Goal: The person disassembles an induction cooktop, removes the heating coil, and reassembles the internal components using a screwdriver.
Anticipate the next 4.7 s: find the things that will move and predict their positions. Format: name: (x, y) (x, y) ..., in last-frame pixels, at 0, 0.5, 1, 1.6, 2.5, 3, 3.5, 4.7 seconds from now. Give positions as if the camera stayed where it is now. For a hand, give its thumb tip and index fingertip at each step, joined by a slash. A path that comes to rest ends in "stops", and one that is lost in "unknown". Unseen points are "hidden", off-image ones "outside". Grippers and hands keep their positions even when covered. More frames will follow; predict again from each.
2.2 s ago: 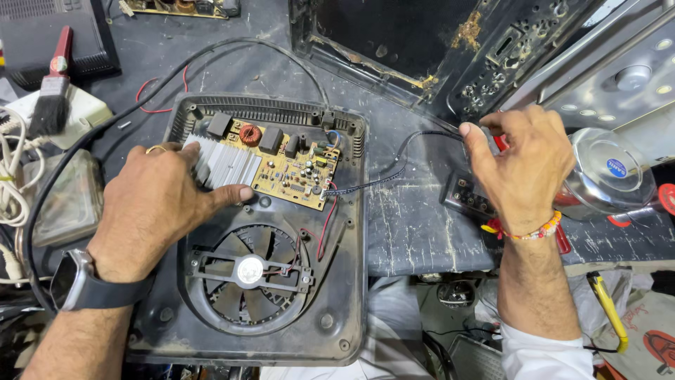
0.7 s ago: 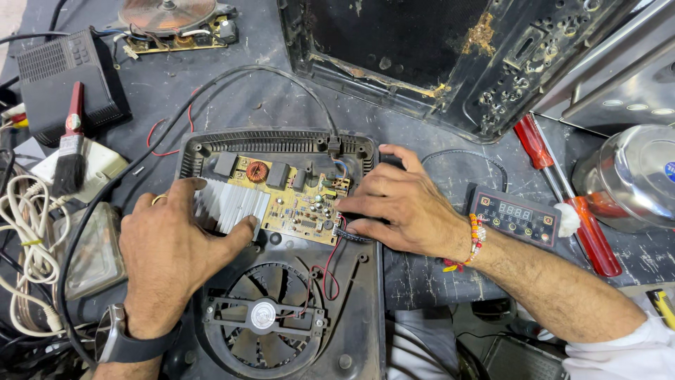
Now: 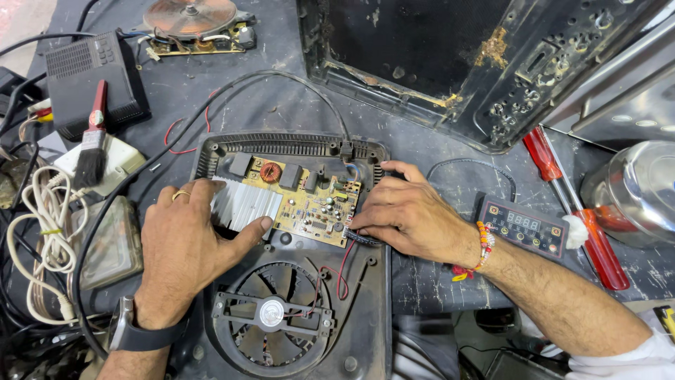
yellow circuit board with heatsink: (285, 203) (282, 203) (285, 204) (285, 203) (282, 203) (282, 199) (284, 200) (293, 215)
left hand: (266, 227)/(216, 191) (267, 232)/(212, 196) (265, 224)/(216, 195) (265, 226)/(211, 195) (257, 221)/(209, 190) (256, 216)/(198, 185) (257, 215)/(195, 175) (262, 227)/(212, 184)
right hand: (364, 236)/(355, 228) (365, 237)/(354, 229) (367, 236)/(356, 229) (368, 237)/(356, 230) (366, 240)/(355, 234) (364, 241)/(355, 234) (366, 235)/(370, 226) (372, 212)/(374, 204)

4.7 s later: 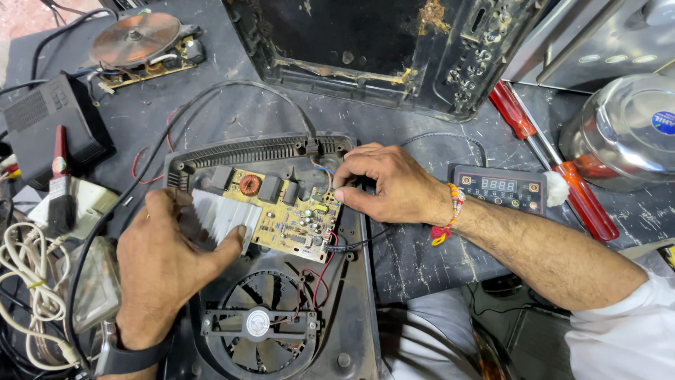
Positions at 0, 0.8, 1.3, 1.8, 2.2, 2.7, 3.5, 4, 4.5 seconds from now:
yellow circuit board with heatsink: (264, 213) (266, 214) (267, 218) (271, 217) (284, 215) (277, 216) (275, 219) (260, 225) (265, 223)
left hand: (238, 231)/(179, 199) (246, 225)/(192, 188) (251, 237)/(191, 199) (249, 232)/(205, 203) (268, 235)/(215, 208) (260, 236)/(203, 210) (260, 238)/(205, 216) (254, 242)/(197, 230) (235, 259)/(207, 209)
right hand: (340, 194)/(341, 186) (337, 193)/(339, 183) (349, 185)/(341, 173) (351, 179)/(346, 170) (357, 169)/(346, 166) (351, 188)/(336, 167) (361, 251)/(357, 235) (353, 252)/(350, 242) (360, 255)/(360, 249)

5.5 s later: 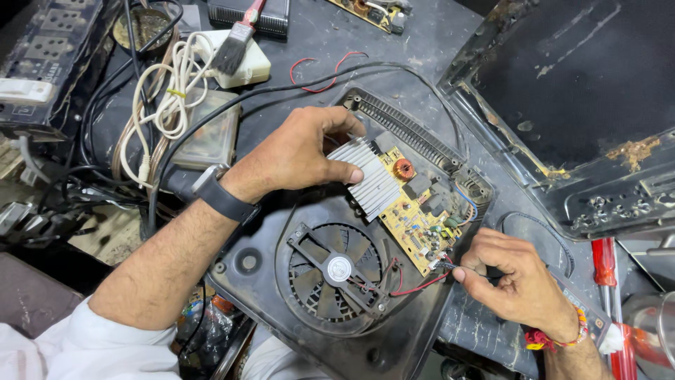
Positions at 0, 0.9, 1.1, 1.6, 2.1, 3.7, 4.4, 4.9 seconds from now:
long red-handled screwdriver: (604, 286) (604, 286) (604, 286) (604, 286) hidden outside (619, 196) (435, 161)
left hand: (357, 179)/(361, 139) (356, 182)/(360, 144) (354, 182)/(361, 144) (351, 173)/(366, 134) (342, 167)/(342, 139) (367, 211)/(358, 203) (353, 212)/(351, 201) (351, 204)/(359, 186)
right hand: (458, 273)/(475, 274) (460, 274)/(474, 277) (459, 274)/(474, 277) (457, 274)/(473, 278) (447, 280)/(461, 274) outside (527, 200)/(530, 196) (395, 182)/(410, 170)

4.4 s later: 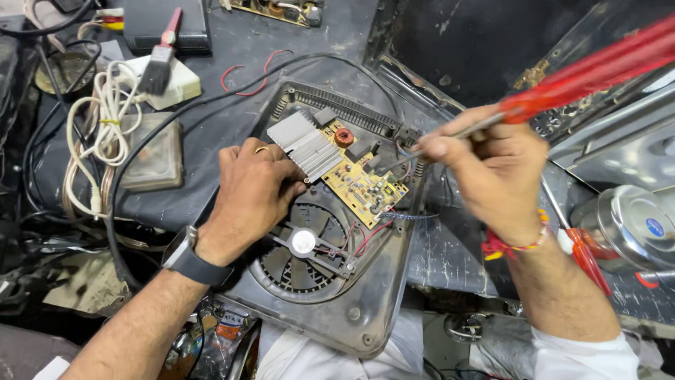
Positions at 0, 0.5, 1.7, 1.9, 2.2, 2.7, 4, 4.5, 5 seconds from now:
long red-handled screwdriver: (503, 114) (354, 120) (332, 128) (336, 115) (330, 123) (348, 121) (610, 129) (613, 130) (580, 164)
left hand: (303, 189)/(300, 180) (298, 181)/(302, 163) (310, 187)/(309, 176) (313, 186)/(308, 177) (314, 183)/(307, 179) (323, 179)/(307, 177) (300, 178)/(302, 164) (311, 180)/(313, 174) (216, 110)/(216, 105)
right hand: (439, 137)/(441, 133) (328, 147)/(338, 134) (314, 157)/(304, 116) (322, 150)/(314, 114) (322, 152)/(317, 123) (335, 148)/(322, 110) (548, 139)/(564, 134) (553, 141)/(566, 139) (562, 171)/(571, 179)

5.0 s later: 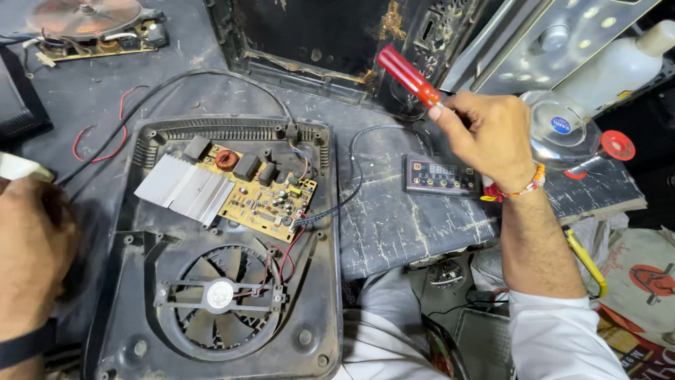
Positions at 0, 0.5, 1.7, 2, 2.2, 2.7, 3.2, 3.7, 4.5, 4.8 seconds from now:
yellow circuit board with heatsink: (234, 190) (228, 195) (256, 192) (247, 197) (246, 197) (268, 189) (246, 194) stops
long red-handled screwdriver: (437, 104) (481, 148) (489, 141) stops
left hand: (69, 205)/(66, 199) (181, 224)/(153, 173) (215, 223)/(195, 176) (195, 226)/(185, 184) (188, 223)/(180, 184) (200, 213)/(203, 162) (227, 244)/(210, 160) (231, 236)/(207, 172) stops
right hand: (436, 111)/(449, 113) (481, 163)/(494, 157) (307, 218)/(310, 167) (302, 216)/(303, 167) (299, 214)/(301, 168) (345, 169)/(342, 153) (326, 163)/(323, 151) (323, 166)/(326, 165) (337, 163)/(337, 156) (341, 172)/(333, 164)

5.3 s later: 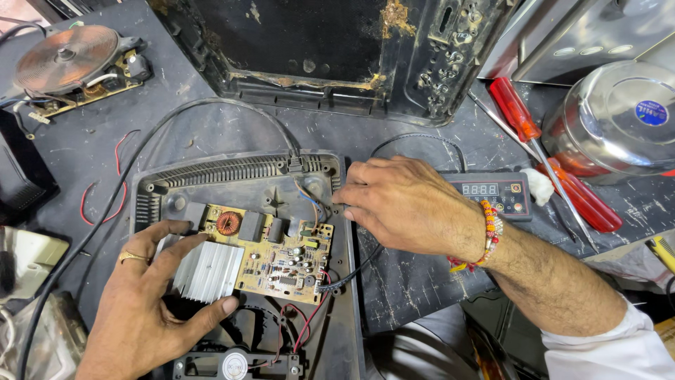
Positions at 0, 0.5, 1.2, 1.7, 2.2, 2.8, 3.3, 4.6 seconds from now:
yellow circuit board with heatsink: (246, 253) (256, 252) (258, 250) (257, 273) (260, 282) (261, 285) (259, 280) (259, 280)
black cooktop base with fan: (238, 306) (238, 306) (238, 306) (229, 320) (230, 327) (238, 333) stops
left hand: (229, 302)/(201, 235) (249, 307)/(212, 241) (247, 303)/(212, 239) (229, 324)/(215, 245) (235, 336)/(217, 259) (240, 337)/(218, 267) (244, 337)/(219, 260) (243, 330)/(217, 259)
right hand: (349, 216)/(342, 204) (355, 221)/(356, 209) (355, 230)/(356, 213) (371, 275)/(364, 269) (344, 261)/(331, 237) (344, 266)/(340, 257) (345, 255)/(338, 250) (352, 250)/(334, 251)

